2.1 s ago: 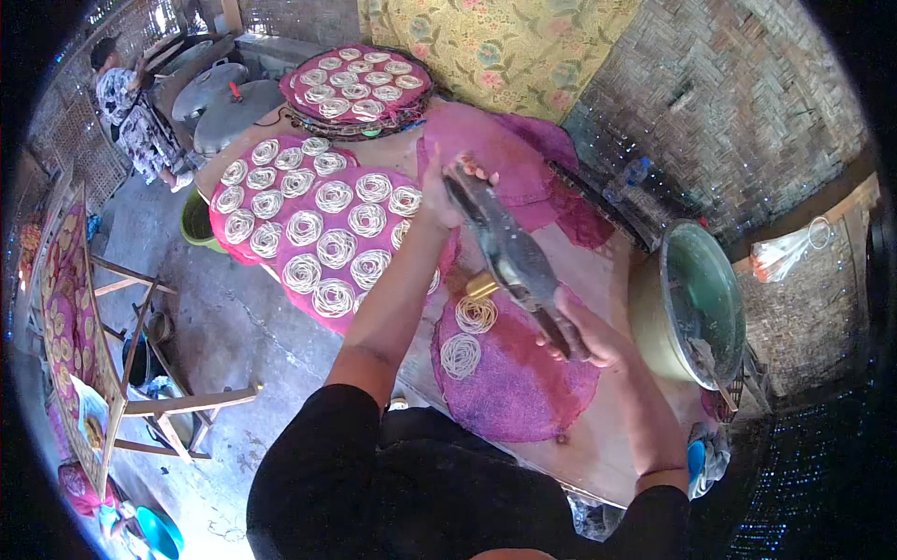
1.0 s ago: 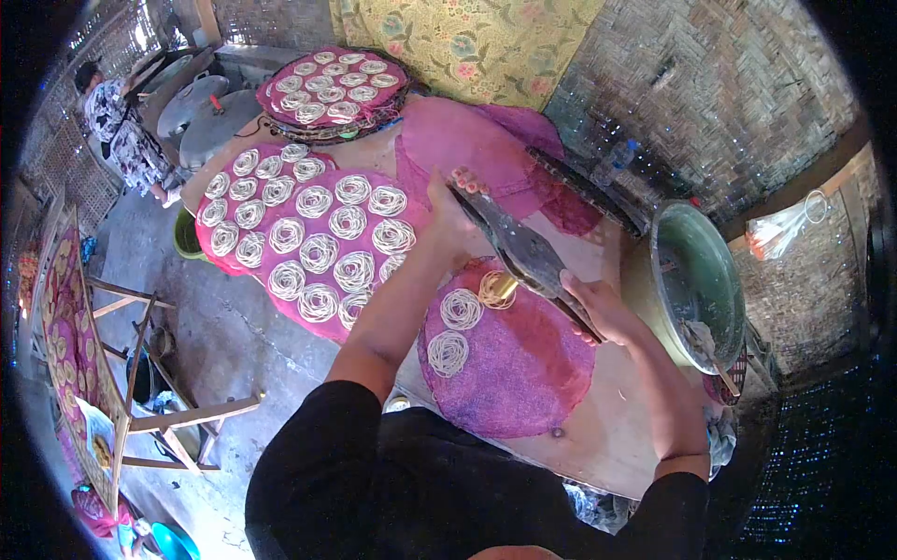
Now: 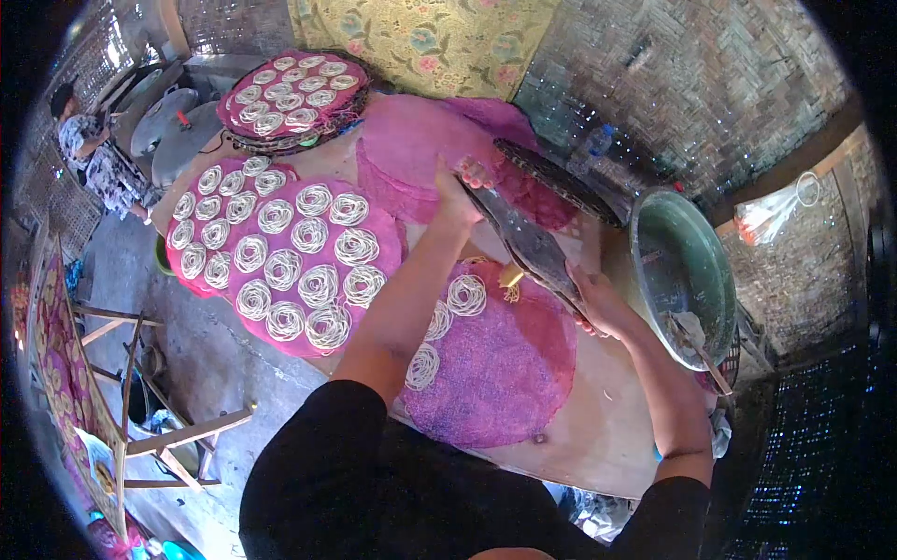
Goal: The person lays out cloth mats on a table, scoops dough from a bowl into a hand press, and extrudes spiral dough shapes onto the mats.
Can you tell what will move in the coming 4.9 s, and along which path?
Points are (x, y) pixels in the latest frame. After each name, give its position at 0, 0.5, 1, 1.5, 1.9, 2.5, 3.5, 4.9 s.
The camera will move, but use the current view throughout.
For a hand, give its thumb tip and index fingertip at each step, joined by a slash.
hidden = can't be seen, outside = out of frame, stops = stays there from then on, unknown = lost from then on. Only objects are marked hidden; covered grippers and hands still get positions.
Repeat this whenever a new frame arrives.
wooden press barrel half with brass nozzle: (523, 263) (524, 268) (516, 269) (496, 363) (472, 455) (446, 308) (479, 119) (583, 193)
wooden press plunger half: (535, 246) (536, 250) (525, 255) (454, 356) (448, 439) (684, 447) (500, 183) hidden
wooden dough spatula: (705, 357) (705, 357) (705, 357) (705, 357) (705, 357) hidden (736, 308) (736, 266)
left hand: (438, 155)/(458, 172) (446, 155)/(458, 173) (441, 163)/(449, 182) (478, 374)/(483, 354) (493, 458)/(501, 448) (465, 339)/(475, 320) (500, 145)/(488, 118) (611, 214)/(602, 184)
right hand: (572, 264)/(578, 310) (574, 266)/(577, 306) (558, 269)/(562, 305) (545, 377)/(554, 366) (509, 415)/(500, 392) (785, 352)/(813, 307) (739, 321)/(738, 324) (757, 294)/(733, 273)

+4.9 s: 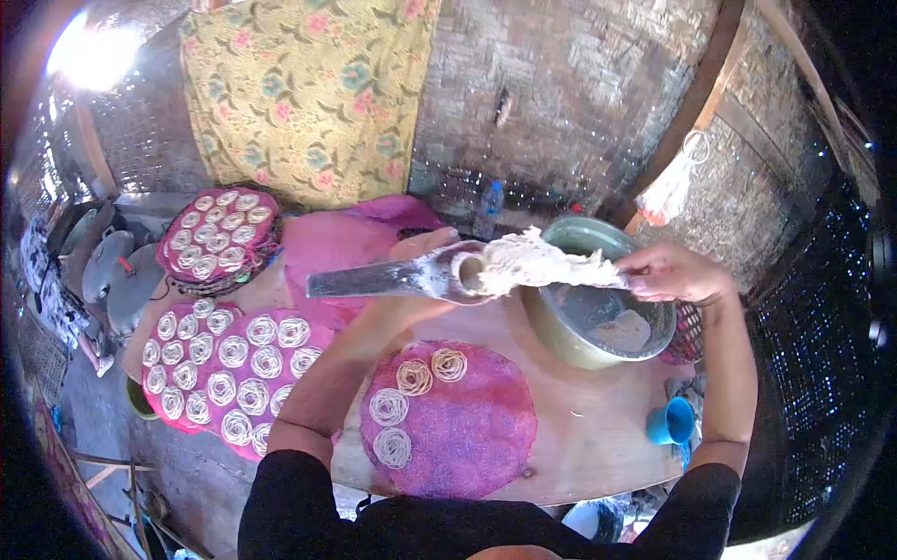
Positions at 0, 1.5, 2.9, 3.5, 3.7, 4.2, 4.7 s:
wooden press barrel half with brass nozzle: (455, 272) (469, 271) (463, 245) (420, 260) (368, 322) (443, 493) (432, 515)
wooden press plunger half: hidden hidden (358, 289) (488, 407) (549, 416) (468, 491) (514, 468)
wooden dough spatula: (596, 276) (623, 354) (596, 284) (647, 345) stops
left hand: (483, 279)/(469, 258) (476, 271)/(471, 250) (465, 250)/(451, 226) (422, 284)/(429, 285) (407, 343)/(403, 329) (470, 519)/(469, 481) (449, 550)/(465, 498)
right hand: (633, 284)/(609, 277) (631, 362)/(631, 331) (603, 326)/(595, 312) (528, 370)/(466, 380) (586, 399)/(534, 385) (486, 550)/(496, 495) (559, 549)/(508, 532)

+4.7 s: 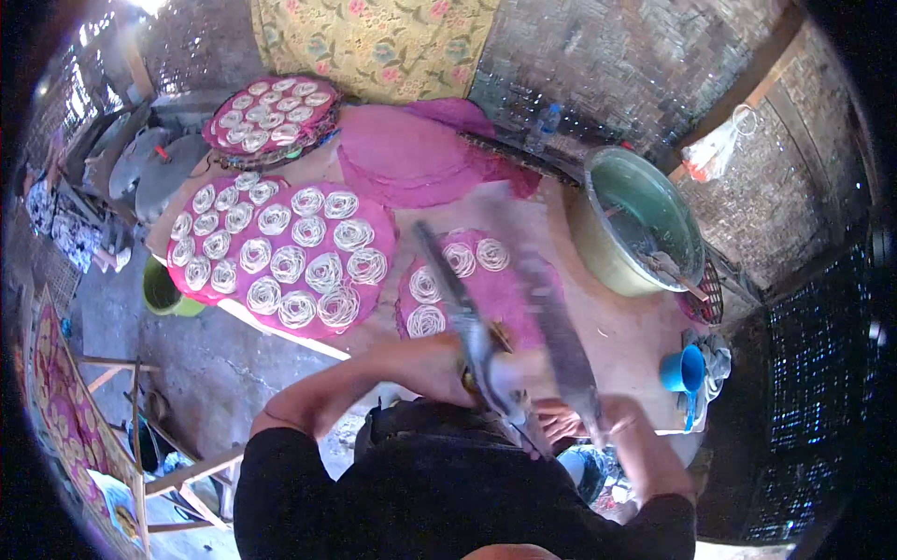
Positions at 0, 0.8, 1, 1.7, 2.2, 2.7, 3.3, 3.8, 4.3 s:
wooden press barrel half with brass nozzle: (486, 367) (482, 341) (479, 326) (471, 353) (486, 331) (526, 341) (524, 335) (519, 331) (555, 331)
wooden press plunger half: (561, 343) (519, 319) (512, 308) (499, 333) (512, 321) (548, 322) (548, 320) (541, 320) (575, 315)
left hand: (501, 410)/(521, 353) (426, 226)/(459, 232) (414, 202)/(440, 210) (404, 220)/(429, 231) (428, 201)/(452, 219) (462, 219)/(490, 233) (461, 207)/(488, 223) (467, 217)/(487, 234) (499, 208)/(521, 228)
right hand: (599, 438)/(539, 422) (555, 355)/(525, 386) (549, 351)/(525, 381) (536, 376)/(521, 406) (544, 372)/(531, 390) (584, 350)/(564, 390) (586, 355)/(570, 392) (570, 355)/(561, 386) (609, 340)/(587, 376)

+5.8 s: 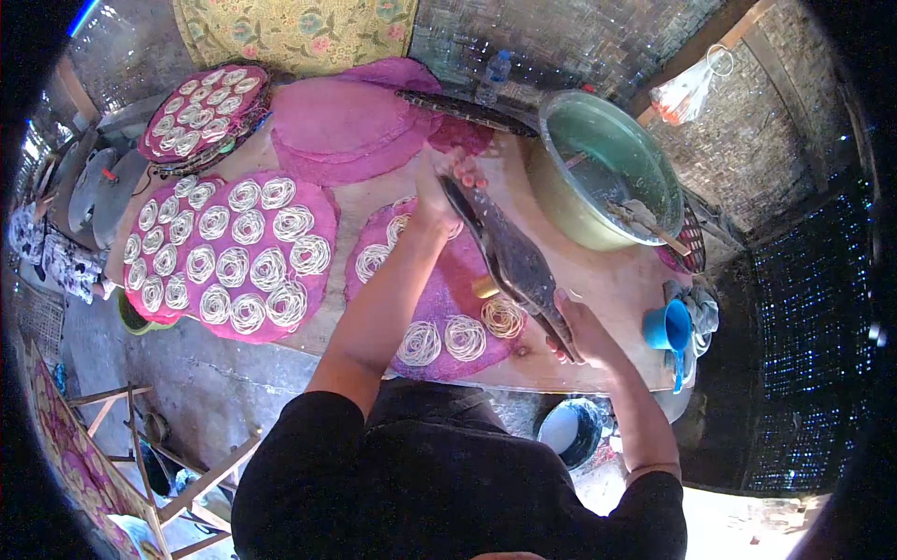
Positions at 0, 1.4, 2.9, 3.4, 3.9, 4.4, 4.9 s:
wooden press barrel half with brass nozzle: (502, 277) (428, 286) (476, 372) (456, 174) (398, 161) (333, 124) (326, 102)
wooden press plunger half: (520, 262) (440, 267) (460, 343) (541, 253) (618, 157) (400, 118) (389, 116)
wooden dough spatula: (659, 231) (659, 231) (659, 231) (659, 231) (659, 231) (638, 213) (651, 207)
left hand: (423, 142)/(450, 164) (322, 182)/(343, 202) (481, 390)/(479, 399) (468, 327)/(467, 303) (442, 161)/(436, 132) (335, 138)/(324, 124) (348, 119)/(335, 102)
right hand: (560, 290)/(548, 328) (482, 277)/(498, 324) (492, 304)/(486, 311) (483, 307)/(462, 240) (709, 168)/(718, 175) (649, 222)/(653, 222) (663, 203)/(665, 204)

